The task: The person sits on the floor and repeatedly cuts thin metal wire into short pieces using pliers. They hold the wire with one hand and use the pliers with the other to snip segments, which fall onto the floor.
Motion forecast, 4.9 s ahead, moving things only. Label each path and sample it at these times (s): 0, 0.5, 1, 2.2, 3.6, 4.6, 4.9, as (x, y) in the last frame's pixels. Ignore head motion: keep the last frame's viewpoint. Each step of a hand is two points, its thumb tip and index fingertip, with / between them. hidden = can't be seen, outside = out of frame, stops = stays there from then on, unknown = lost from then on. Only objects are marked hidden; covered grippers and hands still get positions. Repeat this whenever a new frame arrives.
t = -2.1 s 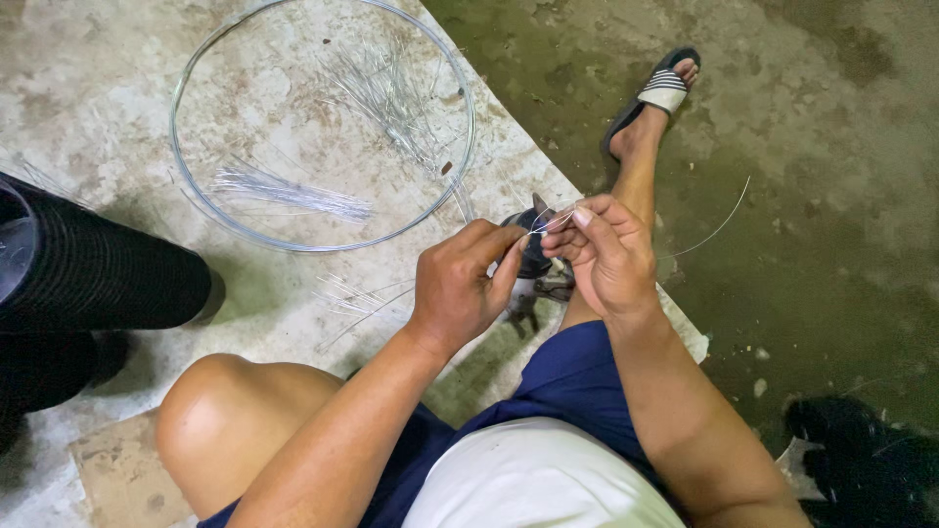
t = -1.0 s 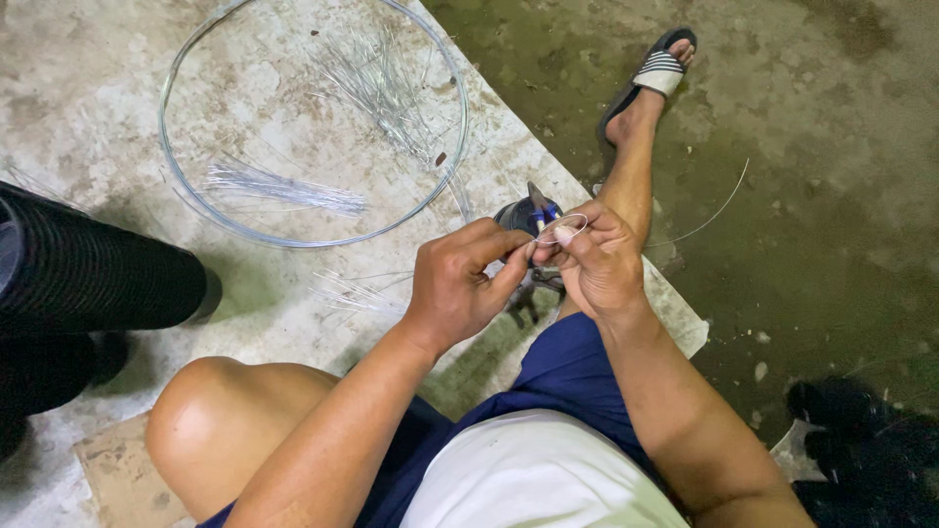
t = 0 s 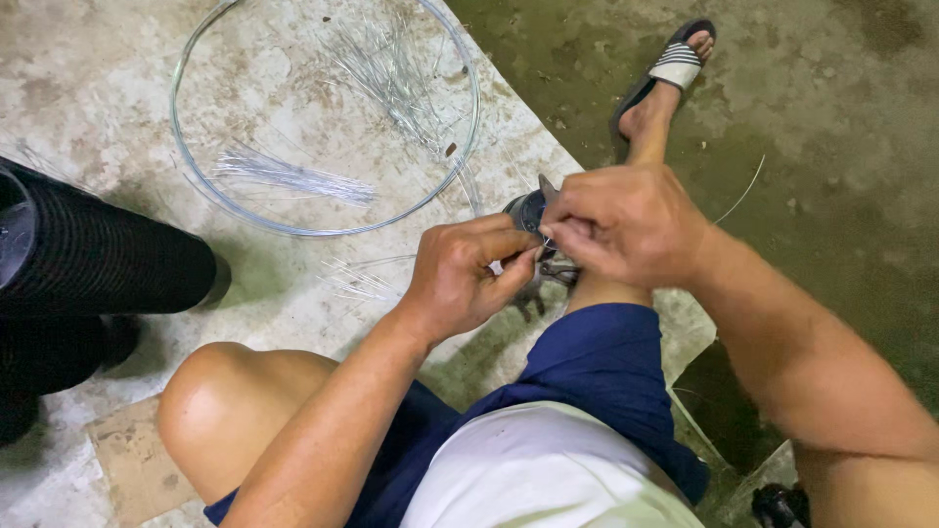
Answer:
left hand: (534, 255)/(537, 247) (528, 250)/(533, 239) (538, 263)/(544, 251) (537, 264)/(539, 255) (530, 258)/(532, 250) (534, 277)/(542, 259) (531, 271)/(537, 259)
right hand: (559, 235)/(562, 226) (555, 258)/(545, 253) (560, 244)/(557, 237) (556, 247)/(557, 248) (552, 269)/(556, 244) (567, 243)/(557, 250) (556, 270)/(563, 256)

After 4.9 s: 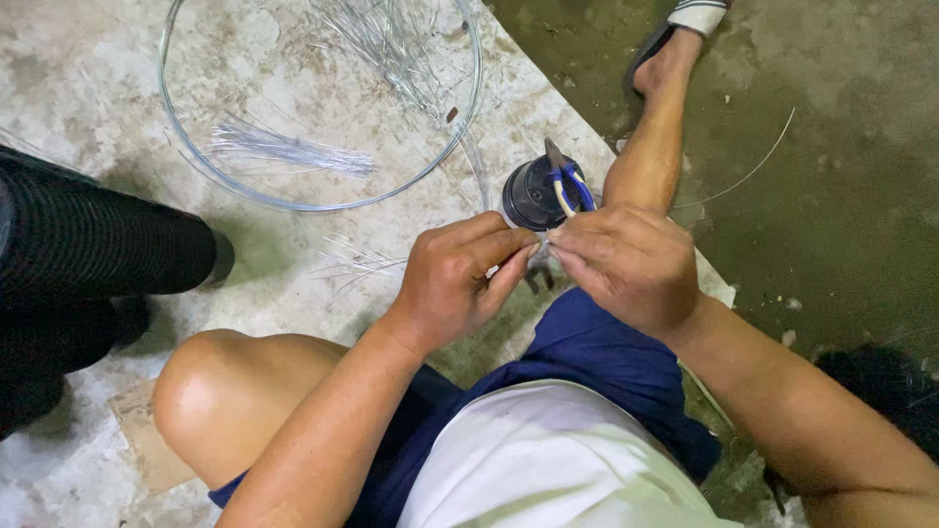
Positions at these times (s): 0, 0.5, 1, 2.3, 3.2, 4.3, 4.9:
blue and cream handled pliers: (565, 173) (565, 173) (565, 173) (565, 173) (565, 173) (561, 173) (546, 195)
twisted bunch of long wires: (541, 241) (542, 245) (548, 245) (553, 244) (558, 245) (496, 185) (492, 145)
left hand: (527, 254)/(533, 240) (529, 265)/(535, 244) (535, 264)/(539, 244) (539, 255)/(544, 243) (540, 255)/(544, 244) (505, 205)/(501, 198) (483, 202)/(477, 196)
right hand: (556, 250)/(562, 236) (558, 257)/(560, 244) (565, 255)/(565, 240) (565, 256)/(567, 241) (592, 244)/(591, 246) (562, 213)/(589, 178) (561, 222)/(568, 219)

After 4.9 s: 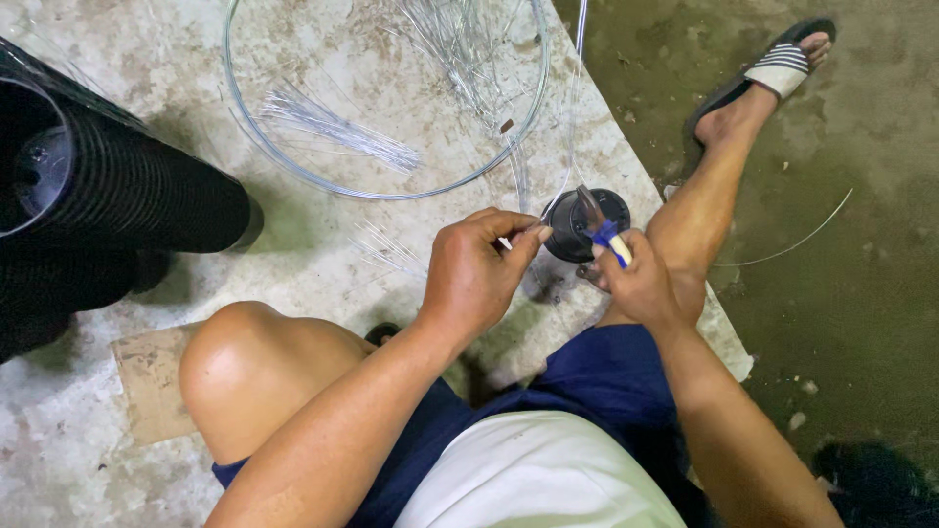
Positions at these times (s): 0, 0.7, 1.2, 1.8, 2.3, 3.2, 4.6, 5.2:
blue and cream handled pliers: (605, 233) (603, 286) (602, 290) (602, 293) (605, 299) (593, 290) stops
twisted bunch of long wires: (566, 176) (596, 181) (601, 181) (604, 177) (608, 187) (595, 196) (614, 188) (629, 189)
left hand: (545, 231)/(538, 223) (554, 255)/(550, 245) (550, 254)/(548, 258) (553, 248)/(556, 260) (550, 249)/(564, 264) (544, 256)/(540, 228) (540, 235)/(554, 244) (545, 234)/(553, 246)
right hand: (599, 254)/(605, 251) (593, 305)/(583, 289) (592, 304)/(592, 290) (587, 313)/(575, 305) (586, 311)/(579, 298) (582, 299)/(586, 294) (575, 307)/(569, 289) (577, 306)/(572, 292)

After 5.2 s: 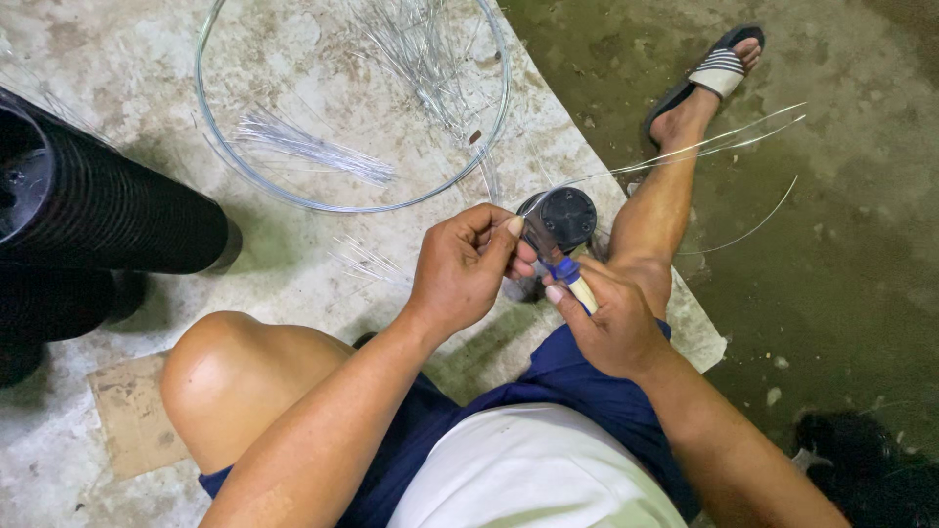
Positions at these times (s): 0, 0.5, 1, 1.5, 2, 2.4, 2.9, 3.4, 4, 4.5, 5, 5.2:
blue and cream handled pliers: (565, 270) (567, 272) (573, 272) (575, 276) (578, 274) (568, 267) (583, 211) (580, 217) (584, 208) stops
twisted bunch of long wires: (590, 177) (595, 179) (601, 176) (601, 178) (598, 173) (589, 170) (588, 160) (580, 181) (588, 203) (577, 191) (510, 183) (488, 165)
left hand: (518, 224)/(526, 236) (513, 224)/(527, 239) (519, 225)/(532, 238) (519, 226)/(531, 243) (518, 226)/(531, 242) (514, 226)/(530, 239) (515, 224)/(539, 222) (528, 239)/(534, 234) (534, 253)/(535, 245) (525, 255)/(524, 254) (516, 271)/(490, 238) (489, 254)/(466, 233)
right hand: (553, 291)/(548, 279) (554, 287)/(559, 282) (559, 300)/(556, 292) (562, 294)/(560, 293) (568, 292)/(576, 290) (558, 294)/(553, 277) (572, 232)/(588, 229) (568, 226)/(584, 205) (555, 230)/(545, 226) (549, 213)/(536, 213) (507, 228)/(511, 236) (502, 182)/(500, 191)

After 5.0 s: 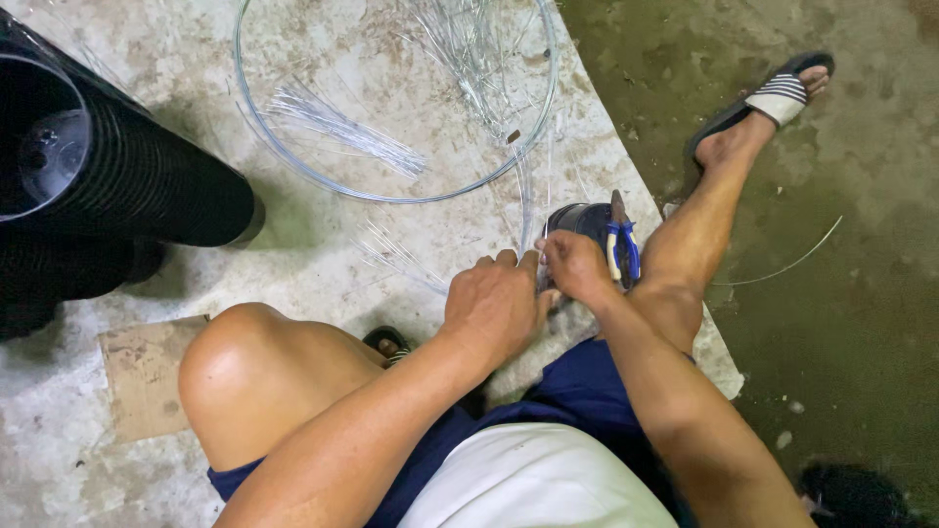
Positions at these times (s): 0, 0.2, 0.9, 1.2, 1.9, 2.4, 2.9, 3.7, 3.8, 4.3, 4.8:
twisted bunch of long wires: (549, 198) (528, 177) hidden hidden hidden hidden hidden hidden hidden hidden hidden
single thin wire strand: hidden hidden hidden hidden (557, 277) (670, 201) (660, 197) (486, 199) (491, 198) (555, 205) (491, 261)
left hand: (553, 301)/(529, 262) (527, 280)/(505, 254) (491, 225)/(457, 187) (495, 231)/(462, 192) (511, 248)/(480, 216) (496, 203)/(494, 180) (392, 163)/(402, 138) (459, 156)/(476, 141) (474, 163)/(489, 149) (538, 212)/(552, 204) (468, 155)/(487, 149)
right hand: (540, 244)/(542, 253) (540, 196)/(536, 204) (517, 288)/(535, 300) (519, 296)/(519, 308) (550, 297)/(549, 290) (623, 274)/(624, 255) (623, 278)/(625, 250) (544, 335)/(529, 317) (535, 342)/(517, 328) (582, 244)/(592, 211) (503, 282)/(508, 253)

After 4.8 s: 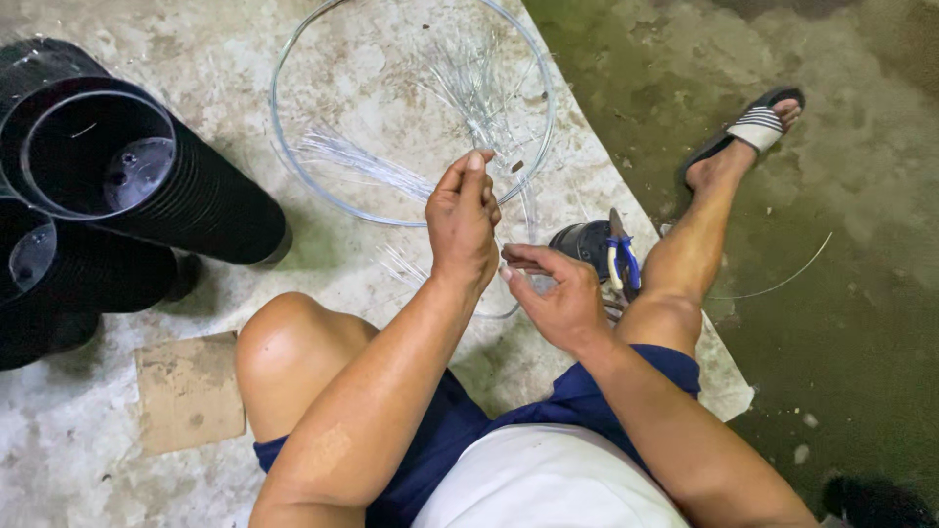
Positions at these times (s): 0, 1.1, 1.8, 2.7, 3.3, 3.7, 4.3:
single thin wire strand: (497, 249) (499, 238) (518, 249) (583, 288) (582, 280) (583, 282) (591, 280)
left hand: (476, 158)/(491, 155) (391, 129)/(406, 121) (402, 128)/(417, 121) (579, 285)/(578, 285) (579, 275)/(578, 276) (582, 281)/(581, 276) (585, 276)/(575, 295)
right hand: (508, 268)/(512, 243) (578, 282)/(588, 277) (594, 289)/(600, 288) (587, 296)/(581, 290) (593, 289)/(586, 288) (591, 287)/(586, 286) (600, 294)/(603, 277)

